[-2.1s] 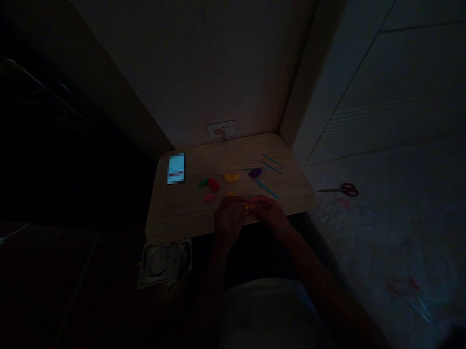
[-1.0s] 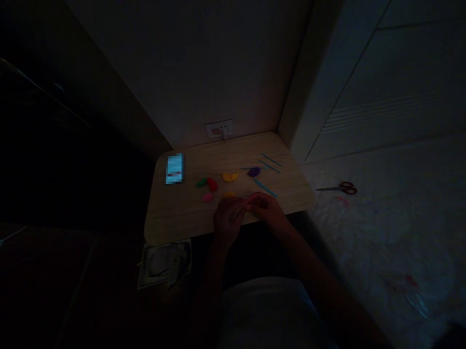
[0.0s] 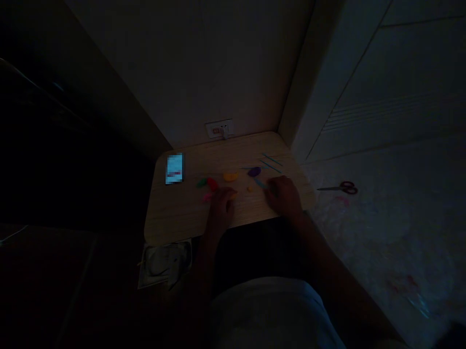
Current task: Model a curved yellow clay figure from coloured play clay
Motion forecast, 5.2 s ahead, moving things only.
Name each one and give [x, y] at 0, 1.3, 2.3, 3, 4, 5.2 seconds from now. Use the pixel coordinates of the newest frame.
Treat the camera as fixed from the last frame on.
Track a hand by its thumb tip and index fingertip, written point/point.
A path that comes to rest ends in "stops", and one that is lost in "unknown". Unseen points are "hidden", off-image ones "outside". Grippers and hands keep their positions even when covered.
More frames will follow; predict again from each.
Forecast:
left hand: [230, 202]/[237, 193] [237, 201]/[237, 195] [236, 203]/[236, 199] [235, 203]/[235, 199] [237, 205]/[238, 200] [238, 203]/[241, 207]
right hand: [267, 188]/[267, 183] [240, 205]/[242, 196] [241, 203]/[239, 203] [240, 205]/[239, 203] [241, 206]/[237, 198] [239, 207]/[239, 203]

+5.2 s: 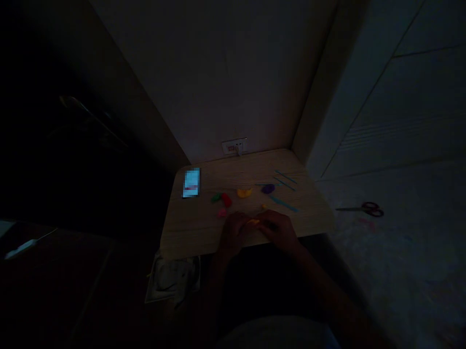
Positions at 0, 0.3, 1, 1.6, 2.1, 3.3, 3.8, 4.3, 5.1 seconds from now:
left hand: [253, 221]/[256, 224] [255, 225]/[255, 219] [252, 224]/[253, 220] [253, 225]/[253, 220] [254, 226]/[252, 221] [251, 225]/[252, 226] [252, 224]/[252, 229] [246, 222]/[253, 220] [247, 233]/[254, 209]
right hand: [255, 225]/[254, 221] [256, 221]/[255, 224] [256, 226]/[253, 220] [255, 226]/[253, 219] [256, 228]/[253, 224] [255, 227]/[251, 227] [257, 227]/[254, 231] [274, 208]/[269, 208] [272, 208]/[269, 207]

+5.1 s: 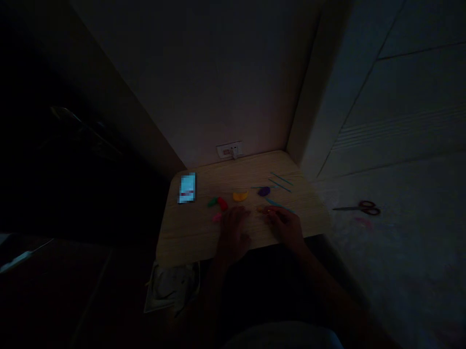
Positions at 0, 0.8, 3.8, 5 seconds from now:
left hand: [244, 236]/[251, 212] [236, 210]/[240, 200] [250, 221]/[267, 203] [233, 221]/[242, 212]
right hand: [268, 210]/[266, 209] [262, 211]/[257, 205] [223, 252]/[223, 209] [266, 223]/[264, 217]

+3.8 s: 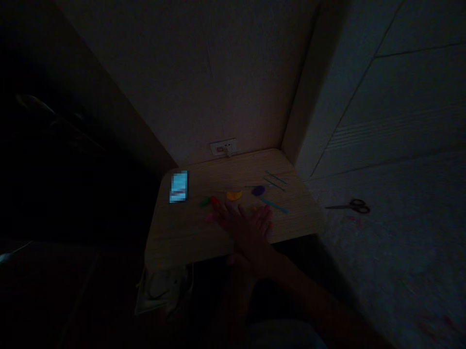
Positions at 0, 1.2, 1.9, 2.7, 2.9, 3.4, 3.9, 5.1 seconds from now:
small yellow clay ball: hidden [262, 222] [261, 218] [256, 211] [257, 211] [256, 212] [258, 217] [254, 210]
left hand: [243, 224]/[261, 204] [225, 224]/[235, 214] [256, 222]/[257, 217] [251, 215]/[251, 206] [251, 215]/[252, 208] [252, 216]/[253, 209] [247, 221]/[250, 210] [252, 211]/[256, 209]
right hand: [214, 256]/[215, 211] [259, 225]/[257, 219] [261, 218]/[259, 213] [260, 211]/[256, 210] [259, 212]/[255, 210] [261, 212]/[255, 210] [273, 211]/[264, 209] [286, 204]/[279, 203]

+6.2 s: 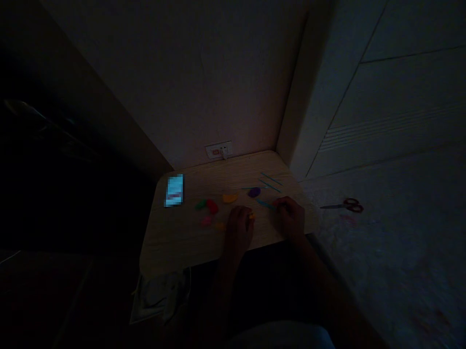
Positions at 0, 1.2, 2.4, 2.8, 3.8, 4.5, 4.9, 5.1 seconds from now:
yellow clay strip: [221, 226] [221, 226] [226, 228] [230, 226] [240, 229] stops
left hand: [251, 219]/[254, 214] [249, 215]/[252, 210] [224, 232]/[230, 222] [229, 230]/[232, 221] [242, 231]/[241, 222] [242, 229]/[241, 224] [243, 230]/[238, 226] [241, 229]/[236, 223]
right hand: [281, 208]/[275, 206] [280, 207]/[274, 206] [281, 209]/[275, 208] [266, 216]/[259, 214] [244, 229]/[238, 225] [251, 221]/[248, 219] [245, 230]/[235, 225] [243, 233]/[235, 226]

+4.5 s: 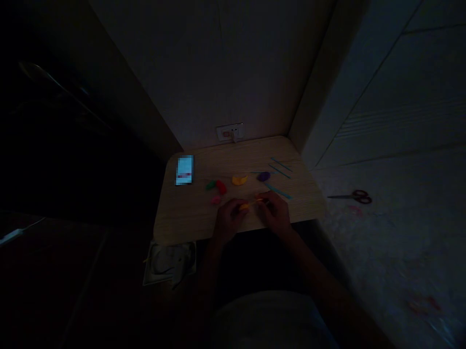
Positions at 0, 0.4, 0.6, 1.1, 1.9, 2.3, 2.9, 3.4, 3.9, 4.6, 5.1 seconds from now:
yellow clay strip: [244, 207] [247, 207] [246, 208] [250, 207] [245, 206] [241, 209] hidden hidden hidden [229, 201] [229, 201]
small yellow clay piece: hidden hidden hidden hidden hidden [253, 209] [265, 195] [268, 193] [262, 199] hidden hidden
left hand: [249, 208]/[248, 204] [250, 209]/[245, 206] [248, 208]/[243, 202] [249, 209]/[250, 208] [248, 208]/[248, 208] [248, 208]/[246, 210] [238, 208]/[247, 207] [233, 214]/[245, 205] [243, 211]/[250, 208] [255, 204]/[252, 198] [242, 207]/[264, 198]
right hand: [258, 202]/[255, 200] [252, 209]/[243, 203] [250, 212]/[243, 205] [255, 207]/[250, 208] [254, 206]/[248, 202] [248, 213]/[246, 207] [267, 194]/[265, 193] [264, 196]/[266, 191] [263, 196]/[264, 199] [258, 207]/[251, 188] [238, 229]/[238, 191]

